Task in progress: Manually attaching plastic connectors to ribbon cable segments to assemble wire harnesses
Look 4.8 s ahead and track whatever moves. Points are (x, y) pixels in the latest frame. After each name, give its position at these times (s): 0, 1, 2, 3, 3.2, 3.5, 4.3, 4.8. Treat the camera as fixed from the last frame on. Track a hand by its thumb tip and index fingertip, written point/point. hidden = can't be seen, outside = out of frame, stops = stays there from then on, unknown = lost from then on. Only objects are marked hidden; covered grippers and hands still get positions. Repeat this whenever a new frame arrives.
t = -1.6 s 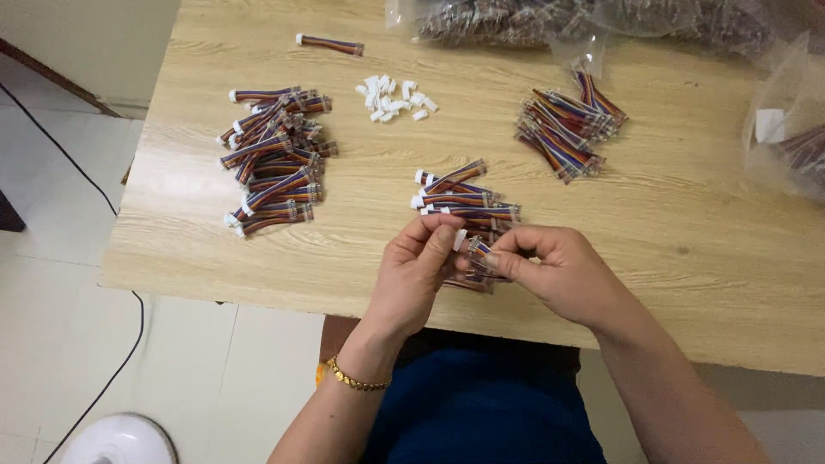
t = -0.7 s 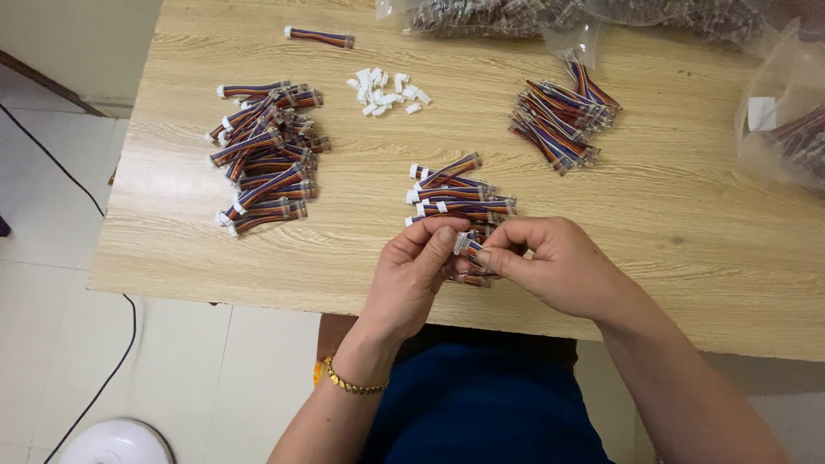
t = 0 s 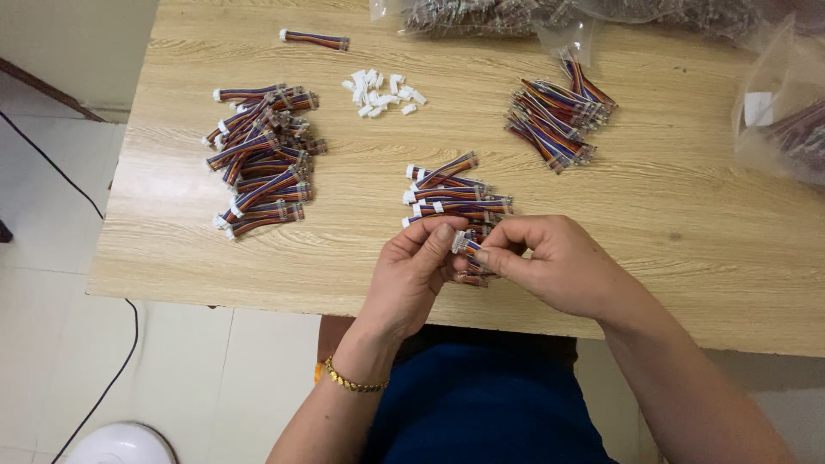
left hand: (450, 225)/(465, 221) (447, 229)/(458, 221) (445, 231)/(454, 225) (443, 235)/(451, 224) (445, 233)/(454, 222) (444, 236)/(454, 224) (438, 234)/(443, 221) (444, 237)/(453, 222)
right hand: (485, 256)/(485, 264) (483, 254)/(487, 263) (484, 252)/(485, 259) (484, 254)/(493, 262) (478, 251)/(491, 261) (483, 256)/(489, 265) (478, 242)/(476, 252) (478, 239)/(490, 250)

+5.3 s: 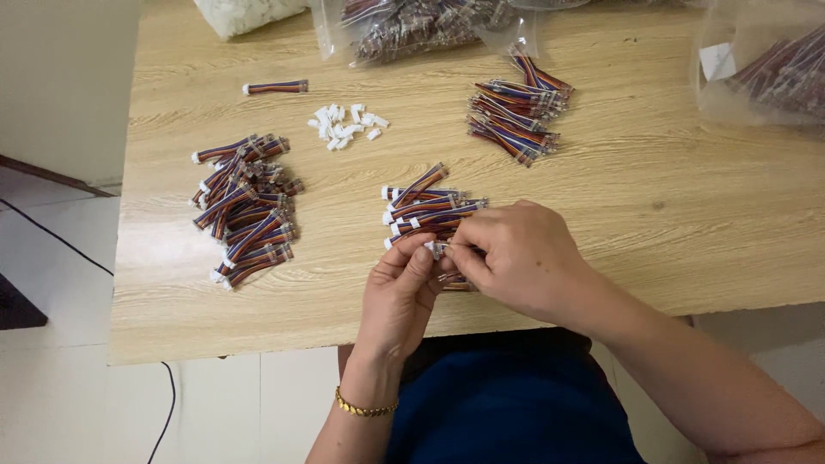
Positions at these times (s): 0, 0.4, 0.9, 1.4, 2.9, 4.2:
multicolored ribbon cable segment: (454, 249) (447, 249) (442, 246) (437, 246) (445, 240) (446, 237)
left hand: (425, 250)/(431, 236) (428, 249)/(434, 236) (426, 248)/(432, 237) (422, 250)/(426, 236) (435, 243)/(437, 229) (439, 236)/(442, 226)
right hand: (454, 251)/(471, 257) (451, 249)/(469, 260) (445, 251)/(459, 256) (443, 248)/(456, 256) (453, 241)/(465, 243) (451, 233)/(460, 247)

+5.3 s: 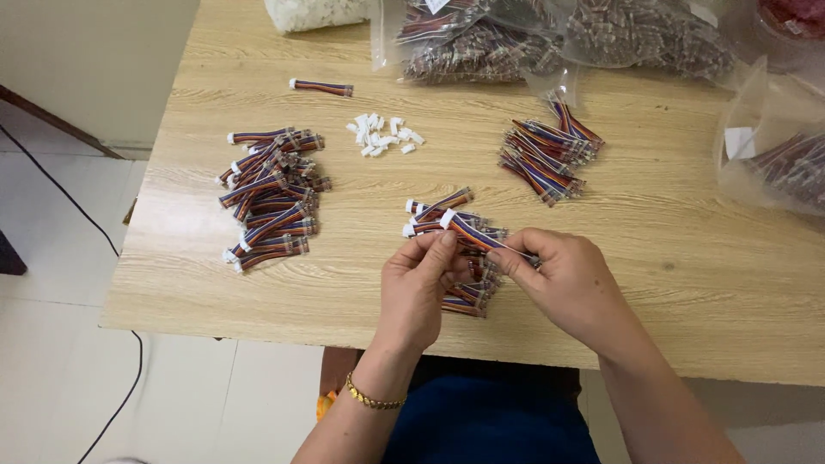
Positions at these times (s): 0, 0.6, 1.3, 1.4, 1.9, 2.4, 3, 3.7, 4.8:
white plastic connector: (447, 219) (456, 225) (450, 242) (447, 239) (454, 255) stops
multicolored ribbon cable segment: (487, 241) (490, 241) (471, 250) (467, 245) (477, 255) stops
left hand: (451, 234)/(454, 238) (462, 245)/(465, 244) (447, 240)/(456, 238) (441, 239)/(453, 238) (450, 252)/(459, 239) stops
right hand: (500, 257)/(500, 262) (475, 242)/(474, 246) (472, 265)/(478, 270) (472, 281)/(471, 282) (484, 269)/(494, 283) (482, 269)/(496, 283) stops

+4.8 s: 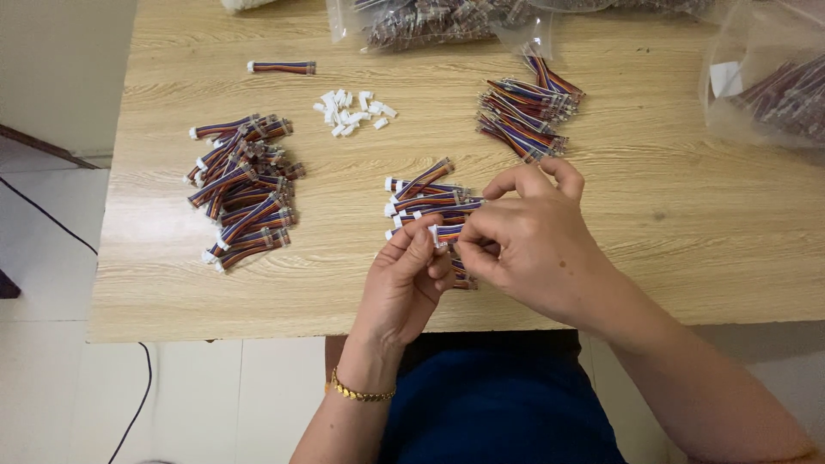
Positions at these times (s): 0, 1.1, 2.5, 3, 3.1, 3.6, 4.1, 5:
white plastic connector: (433, 235) (436, 235) (436, 232) (439, 227) (436, 221) (402, 204) stops
multicolored ribbon cable segment: (455, 233) (456, 233) (453, 229) (452, 226) (449, 221) (436, 200) (440, 195) (440, 195)
multicolored ribbon cable segment: hidden hidden hidden hidden hidden (521, 132) (518, 139) (545, 96)
left hand: (428, 234)/(438, 219) (430, 235)/(438, 219) (434, 238)/(439, 221) (438, 234)/(441, 223) (433, 228)/(436, 216) (404, 212)/(405, 200) (405, 213)/(408, 196) (410, 221)/(410, 204)
right hand: (459, 239)/(474, 251) (461, 237)/(474, 251) (460, 235)/(469, 245) (459, 236)/(468, 249) (452, 231)/(464, 243) (564, 142)/(559, 132) (516, 171)/(538, 154) (576, 114)/(577, 123)

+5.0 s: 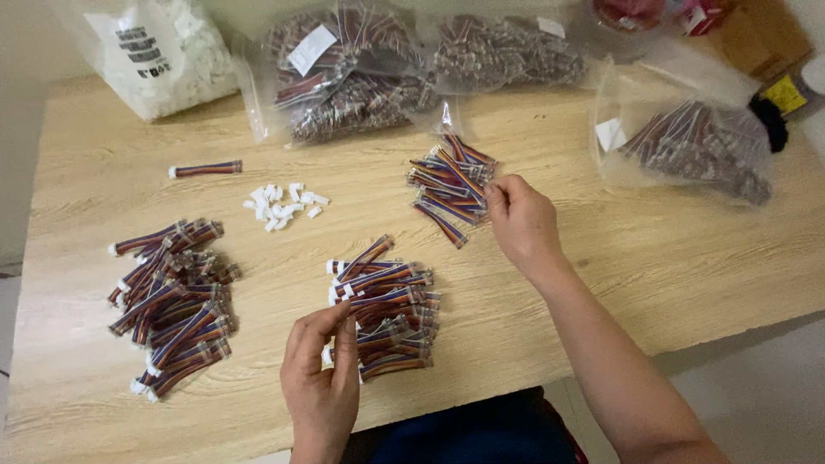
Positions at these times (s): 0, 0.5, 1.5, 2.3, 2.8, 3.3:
multicolored ribbon cable segment: (462, 175) (427, 307) (412, 329) (404, 339) (405, 330) (396, 323)
left hand: (349, 324)/(347, 307) (398, 312)/(408, 299) (414, 335)/(423, 341) (392, 353)/(401, 351) (389, 341)/(392, 342) (380, 335)/(392, 331)
right hand: (491, 188)/(494, 194) (435, 287)/(427, 284) (408, 331)/(405, 322) (415, 328)/(406, 322) (416, 322)/(431, 320) (404, 321)/(414, 321)

